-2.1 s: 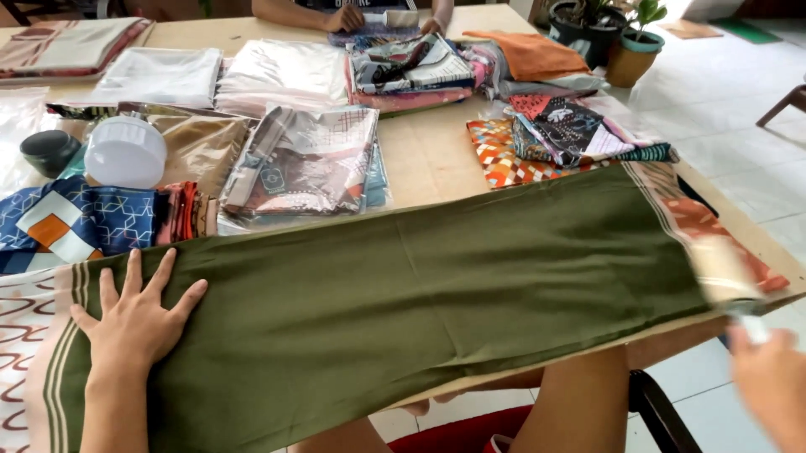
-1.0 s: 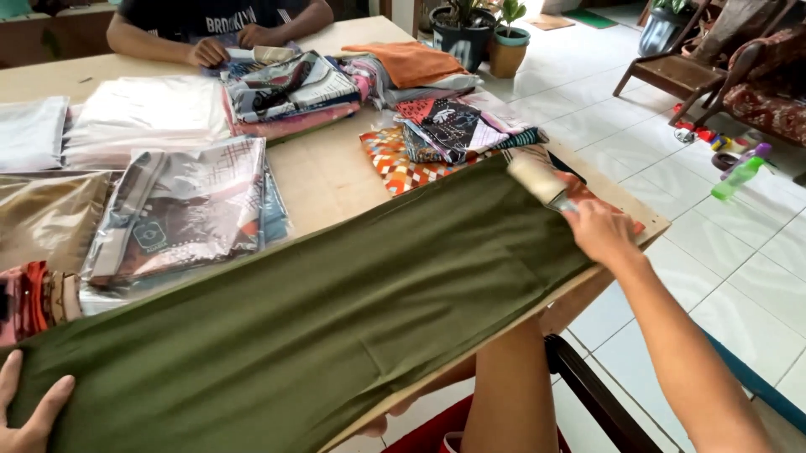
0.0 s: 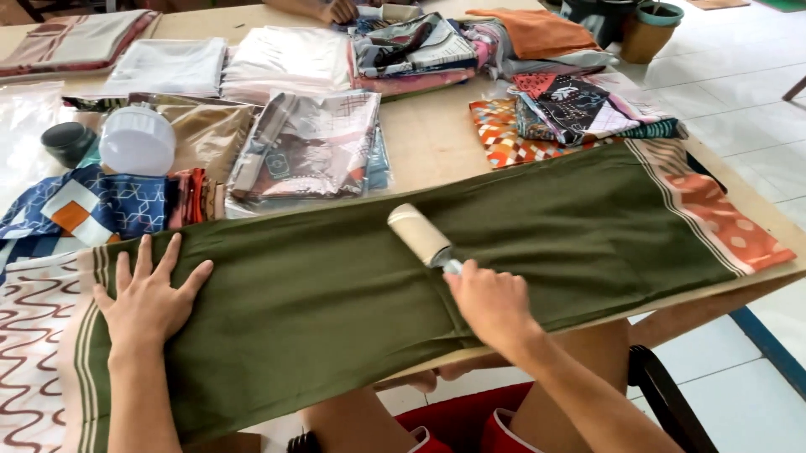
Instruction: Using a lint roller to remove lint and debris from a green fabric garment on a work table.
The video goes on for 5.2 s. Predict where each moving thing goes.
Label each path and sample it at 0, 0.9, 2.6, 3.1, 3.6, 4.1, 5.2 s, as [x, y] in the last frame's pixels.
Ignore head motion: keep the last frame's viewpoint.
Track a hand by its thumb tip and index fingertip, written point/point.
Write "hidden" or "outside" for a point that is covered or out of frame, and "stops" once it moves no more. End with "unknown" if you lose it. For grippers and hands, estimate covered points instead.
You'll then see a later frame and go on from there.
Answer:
lint roller with white and grey handle: [428, 243] [600, 202] hidden hidden hidden [498, 224] [476, 242]
left hand: [209, 261]/[175, 235] [209, 260]/[173, 236] [201, 263]/[183, 252] [200, 268]/[169, 237] [214, 253]/[179, 228] [199, 255]/[166, 231] [207, 255]/[173, 232]
right hand: [454, 273]/[478, 282] [589, 235]/[609, 256] unknown

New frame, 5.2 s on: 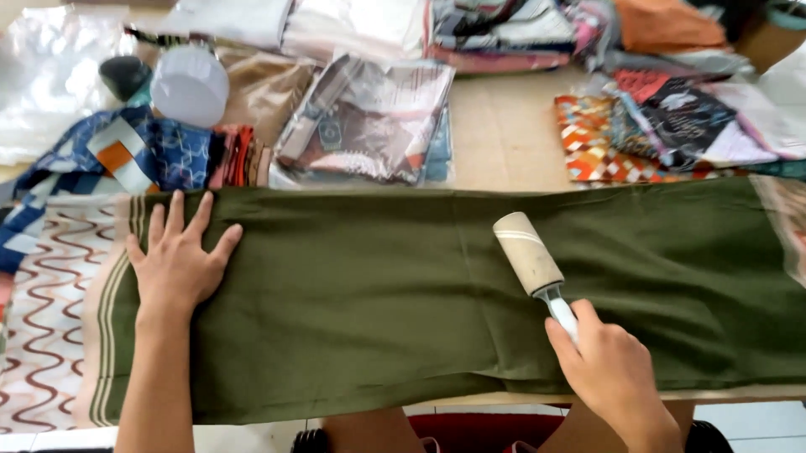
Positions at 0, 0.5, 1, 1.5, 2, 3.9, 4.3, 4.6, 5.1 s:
lint roller with white and grey handle: [535, 269] [550, 268] [565, 267] [579, 267] [653, 255] [805, 345] [803, 332] outside [770, 323]

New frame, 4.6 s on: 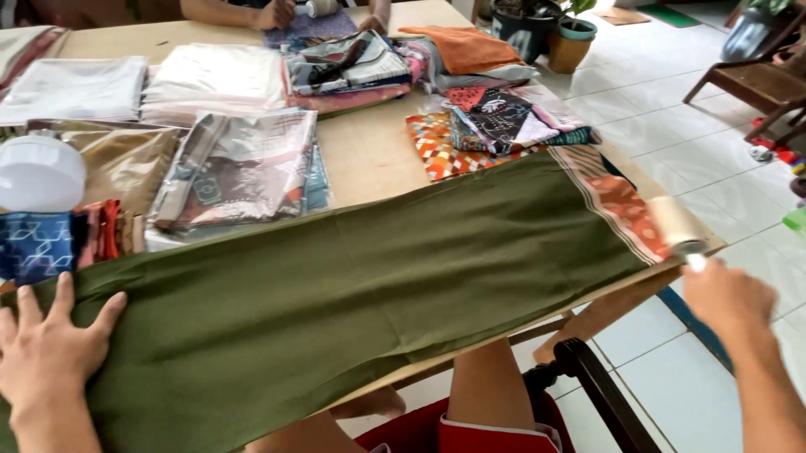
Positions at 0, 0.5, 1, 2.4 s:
lint roller with white and grey handle: [680, 232] [582, 246] [595, 246] [637, 192]
right hand: [690, 266]/[712, 280] [600, 289]/[623, 297] [612, 293]/[635, 298] [642, 221]/[660, 228]

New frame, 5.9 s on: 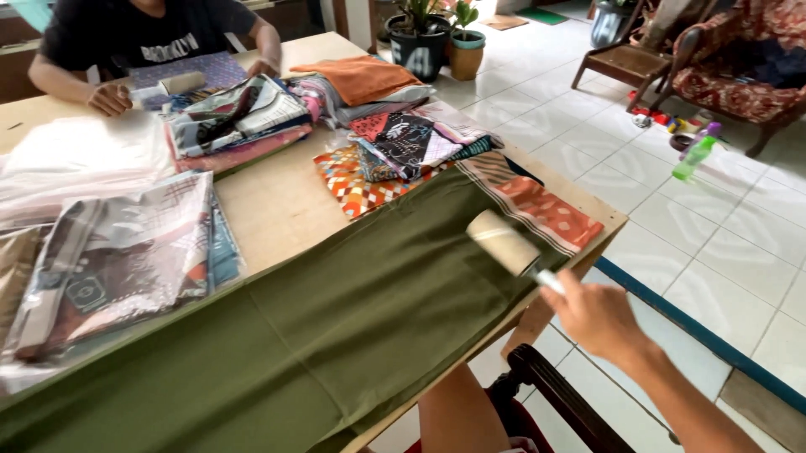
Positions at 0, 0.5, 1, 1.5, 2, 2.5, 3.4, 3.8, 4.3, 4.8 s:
lint roller with white and grey handle: [514, 252] [377, 405] [550, 274] [370, 275] [456, 192] [432, 223] [234, 351] [112, 403] outside outside
right hand: [537, 294]/[559, 297] [425, 419]/[436, 440] [568, 307]/[554, 327] [404, 310]/[423, 310] [482, 220]/[499, 220] [466, 252]/[475, 255] [246, 394]/[246, 399] [311, 281]/[327, 282] stops

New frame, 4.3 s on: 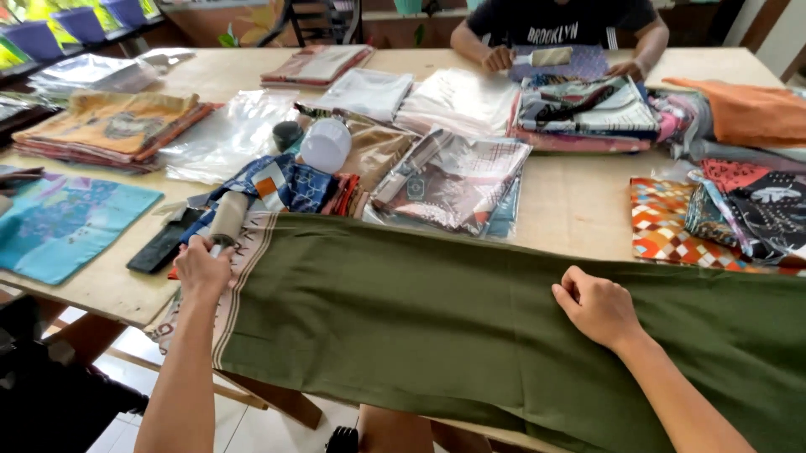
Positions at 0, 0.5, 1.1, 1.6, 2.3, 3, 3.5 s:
lint roller with white and grey handle: [227, 226] [178, 266] [135, 320] [294, 266] [277, 346] [456, 388] [583, 383]
left hand: [233, 249]/[210, 248] [186, 288]/[174, 291] [139, 353]/[118, 359] [296, 301]/[314, 288] [264, 268]/[260, 234] [261, 266]/[258, 220] [357, 254]/[333, 226]
right hand: [556, 289]/[571, 297] [555, 287]/[567, 295] [554, 286]/[565, 289] [436, 328]/[436, 317] [331, 354]/[323, 340] [517, 405]/[507, 390] [650, 420]/[638, 392]

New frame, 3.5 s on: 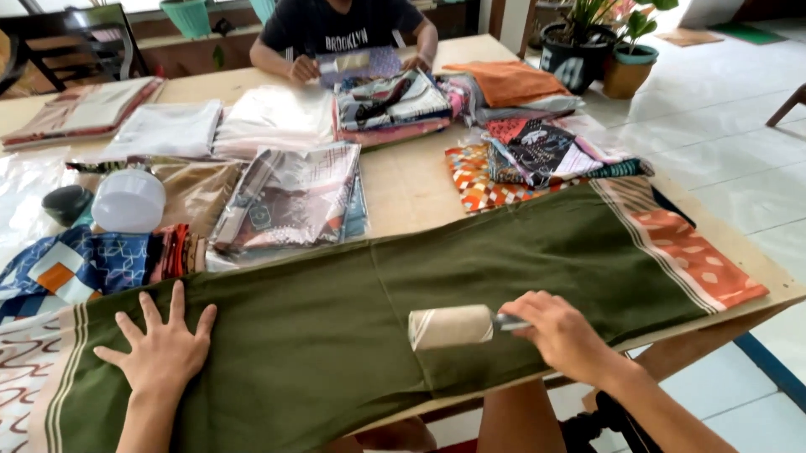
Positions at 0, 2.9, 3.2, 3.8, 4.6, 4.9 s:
lint roller with white and grey handle: [466, 326] hidden [512, 188] [470, 343] [490, 380] [549, 171]

